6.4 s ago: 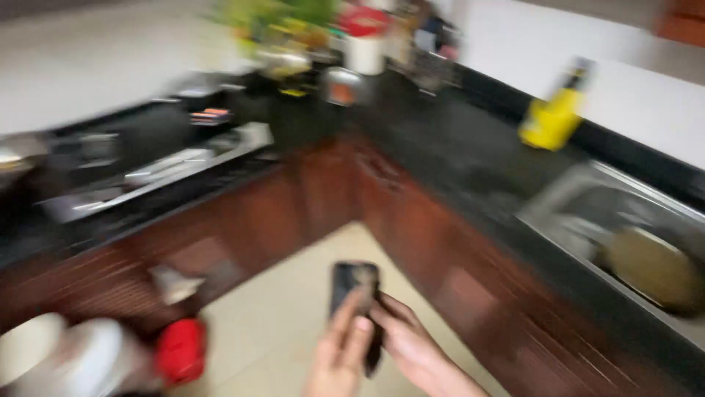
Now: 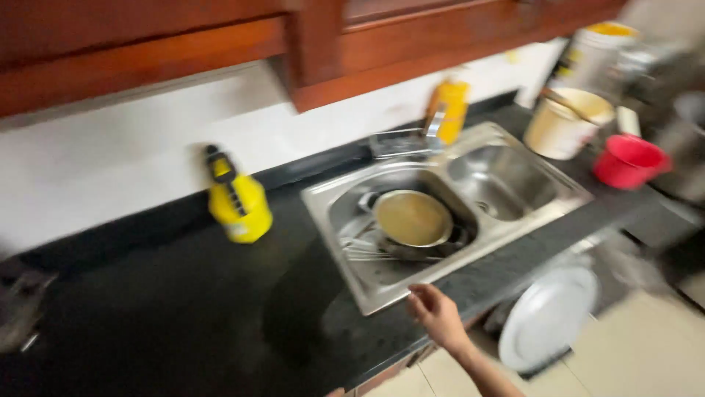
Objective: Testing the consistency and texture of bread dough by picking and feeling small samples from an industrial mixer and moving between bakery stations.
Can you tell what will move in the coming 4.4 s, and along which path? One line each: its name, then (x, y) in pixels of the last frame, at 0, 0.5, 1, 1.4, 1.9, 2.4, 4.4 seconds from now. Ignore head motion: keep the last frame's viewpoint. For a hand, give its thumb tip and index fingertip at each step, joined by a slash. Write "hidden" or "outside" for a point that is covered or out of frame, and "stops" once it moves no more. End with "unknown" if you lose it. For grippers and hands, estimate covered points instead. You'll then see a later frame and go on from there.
right hand: (411, 297)/(409, 291) (469, 233)/(463, 231) (442, 162)/(439, 160) (419, 170)/(418, 173) (417, 170)/(418, 173) (419, 169)/(417, 176) (408, 248)/(381, 255)

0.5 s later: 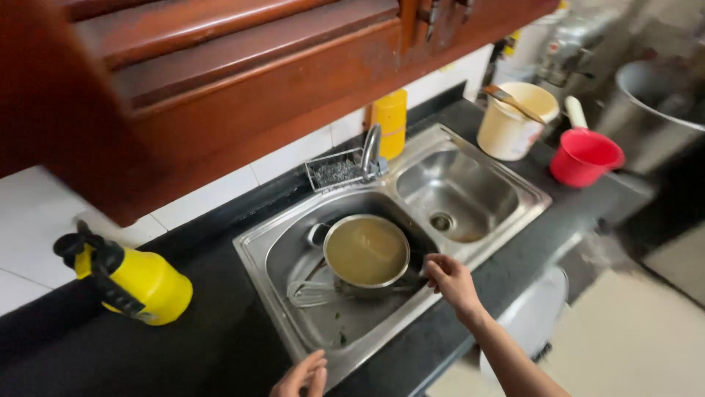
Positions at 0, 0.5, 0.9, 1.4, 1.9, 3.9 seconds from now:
left hand: (321, 364)/(322, 351) (369, 292)/(361, 282) (394, 273)/(383, 268) (391, 290)/(378, 289) (375, 344)/(360, 333) (363, 314)/(352, 310)
right hand: (431, 264)/(424, 261) (394, 177)/(391, 174) (373, 184)/(372, 188) (371, 184)/(372, 188) (373, 185)/(371, 192) (359, 315)/(330, 323)

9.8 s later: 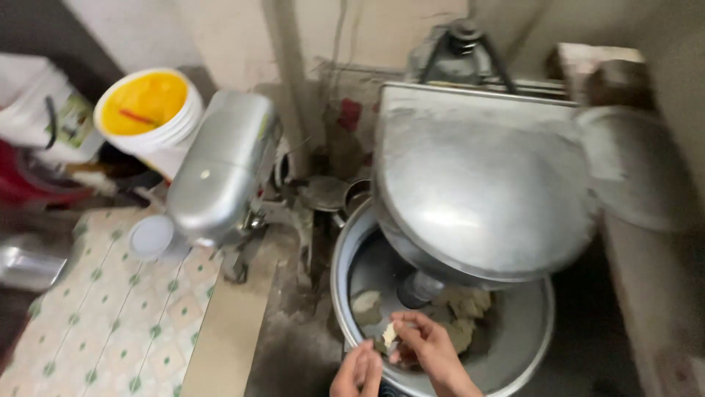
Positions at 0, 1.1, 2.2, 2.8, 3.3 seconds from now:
small dough sample: (389, 334) (474, 340) (475, 353) (468, 357) (483, 342)
tiny flat dough scrap: hidden (440, 264) (465, 249) stops
left hand: (375, 355)/(374, 342) (429, 259)/(434, 261) (474, 352)/(479, 356) (468, 360)/(467, 358) (479, 350)/(494, 345)
right hand: (396, 322)/(390, 320) (480, 337)/(472, 344) (476, 352)/(468, 351) (468, 358)/(466, 361) (484, 339)/(472, 334)

